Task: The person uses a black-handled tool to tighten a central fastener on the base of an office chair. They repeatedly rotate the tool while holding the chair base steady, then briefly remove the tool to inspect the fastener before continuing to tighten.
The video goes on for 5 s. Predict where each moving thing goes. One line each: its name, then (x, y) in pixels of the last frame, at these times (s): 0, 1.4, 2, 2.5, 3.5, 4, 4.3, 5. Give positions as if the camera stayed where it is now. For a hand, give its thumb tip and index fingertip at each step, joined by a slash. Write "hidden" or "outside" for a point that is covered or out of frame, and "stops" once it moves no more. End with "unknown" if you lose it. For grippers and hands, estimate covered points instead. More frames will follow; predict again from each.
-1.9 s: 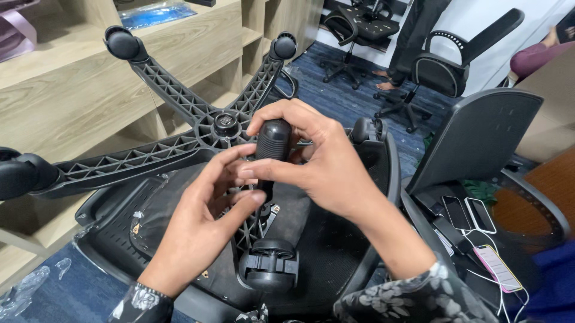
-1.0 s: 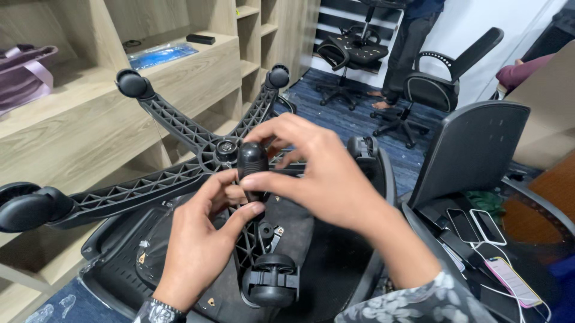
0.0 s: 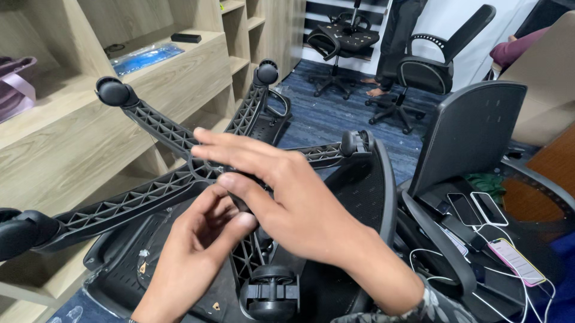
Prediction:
black-handled screwdriver: (239, 199) (242, 174) (243, 184) (253, 222) (231, 182) (231, 166) (243, 193) (232, 178)
left hand: (251, 223)/(247, 188) (267, 218)/(254, 189) (270, 210)/(250, 179) (291, 219)/(279, 213) (274, 226)/(261, 199) (280, 218)/(260, 198) (276, 209)/(261, 219) (269, 219)/(261, 210)
right hand: (223, 181)/(195, 150) (194, 179)/(224, 203) (201, 219)/(228, 207) (184, 171)/(227, 199) (163, 190)/(216, 212) (181, 152)/(212, 185) (184, 168)/(223, 187) (168, 176)/(221, 197)

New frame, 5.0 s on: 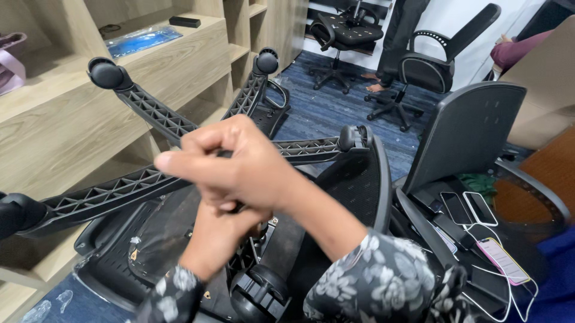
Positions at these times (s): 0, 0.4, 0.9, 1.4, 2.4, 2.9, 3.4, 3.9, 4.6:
black-handled screwdriver: (230, 166) (224, 157) (227, 188) (240, 183) (266, 175) (256, 192) (245, 196) (247, 187) (236, 209)
left hand: (265, 210)/(257, 200) (259, 203)/(257, 204) (273, 221)/(263, 208) (271, 220)/(249, 185) (297, 209)/(286, 195) (270, 213)/(246, 194) (251, 218)/(250, 203) (237, 203)/(263, 205) (226, 198)/(242, 187)
right hand: (164, 160)/(219, 184) (180, 126)/(196, 164) (153, 209)/(209, 211) (166, 145)/(181, 175) (231, 171)/(261, 176) (233, 114)/(245, 146) (209, 152)/(224, 176) (249, 152)/(207, 151) (248, 165)/(193, 164)

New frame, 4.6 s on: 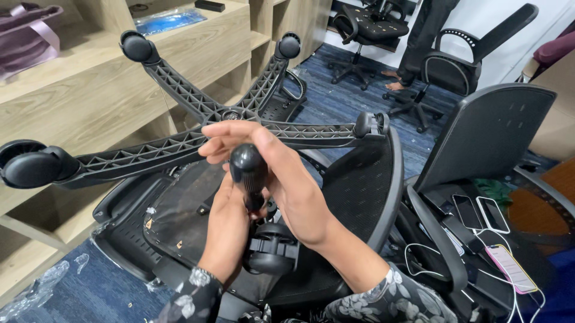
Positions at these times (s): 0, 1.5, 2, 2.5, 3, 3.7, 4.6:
black-handled screwdriver: (251, 181) (267, 165) (268, 159) (266, 158) (252, 152) (267, 158) (251, 153)
left hand: (240, 173)/(255, 165) (244, 171)/(261, 171) (268, 181)/(272, 167) (271, 188)/(248, 169) (247, 177)/(266, 168) (267, 189)/(257, 177) (244, 187)/(261, 178)
right hand: (268, 132)/(215, 131) (253, 151)/(280, 113) (264, 141)/(265, 89) (239, 150)/(259, 115) (253, 155)/(255, 126) (268, 162)/(257, 141) (241, 161)/(263, 129)

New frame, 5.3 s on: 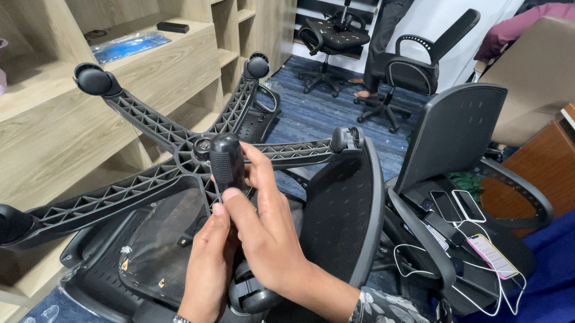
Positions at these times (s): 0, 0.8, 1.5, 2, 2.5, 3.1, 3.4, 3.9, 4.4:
black-handled screwdriver: (229, 179) (219, 179) (242, 189) (234, 191) (240, 182) (238, 181) (222, 183) (229, 183) (240, 189)
left hand: (219, 205)/(250, 203) (229, 210)/(239, 192) (230, 219)/(238, 199) (228, 214)/(240, 197) (225, 202)/(249, 199) (228, 206)/(242, 192) (216, 209)/(244, 202) (219, 209)/(248, 205) (232, 219)/(252, 205)
right hand: (231, 193)/(238, 145) (220, 192)/(232, 155) (209, 200)/(239, 165) (206, 198)/(241, 166) (243, 189)/(240, 154) (233, 196)/(233, 157) (218, 202)/(236, 165) (234, 197)/(234, 158) (221, 198)/(227, 169)

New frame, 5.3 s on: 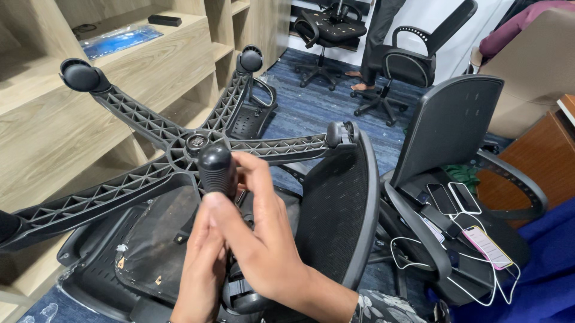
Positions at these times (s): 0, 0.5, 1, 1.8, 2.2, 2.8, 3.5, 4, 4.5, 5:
black-handled screwdriver: (219, 183) (213, 183) (226, 178) (216, 180) (226, 185) (229, 190) (218, 184) (223, 190) (214, 185) (216, 185)
left hand: (215, 226)/(229, 195) (219, 220)/(235, 195) (214, 208)/(239, 197) (211, 213)/(231, 195) (221, 219)/(223, 190) (234, 221)/(238, 197) (224, 216)/(238, 202) (226, 218)/(238, 200) (223, 226)/(222, 189) (206, 222)/(226, 198)
right hand: (213, 200)/(222, 153) (227, 194)/(214, 154) (217, 194)/(222, 155) (218, 195)/(218, 154) (195, 198)/(218, 166) (199, 202)/(225, 169) (205, 204)/(216, 158) (202, 205)/(226, 170) (206, 203)/(221, 157) (215, 202)/(219, 160)

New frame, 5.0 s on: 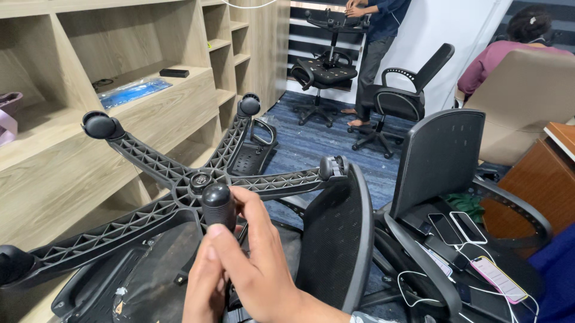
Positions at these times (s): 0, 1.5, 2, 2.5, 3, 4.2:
black-handled screwdriver: (219, 217) (209, 213) (217, 224) (217, 217) (216, 213) (229, 208)
left hand: (210, 253)/(228, 231) (223, 249)/(228, 228) (243, 258)/(227, 229) (231, 263)/(224, 234) (224, 253)/(234, 235) (222, 234)/(241, 223)
right hand: (217, 230)/(222, 193) (224, 232)/(219, 188) (200, 240)/(224, 208) (220, 230)/(220, 192) (228, 225)/(223, 188) (234, 216)/(232, 182)

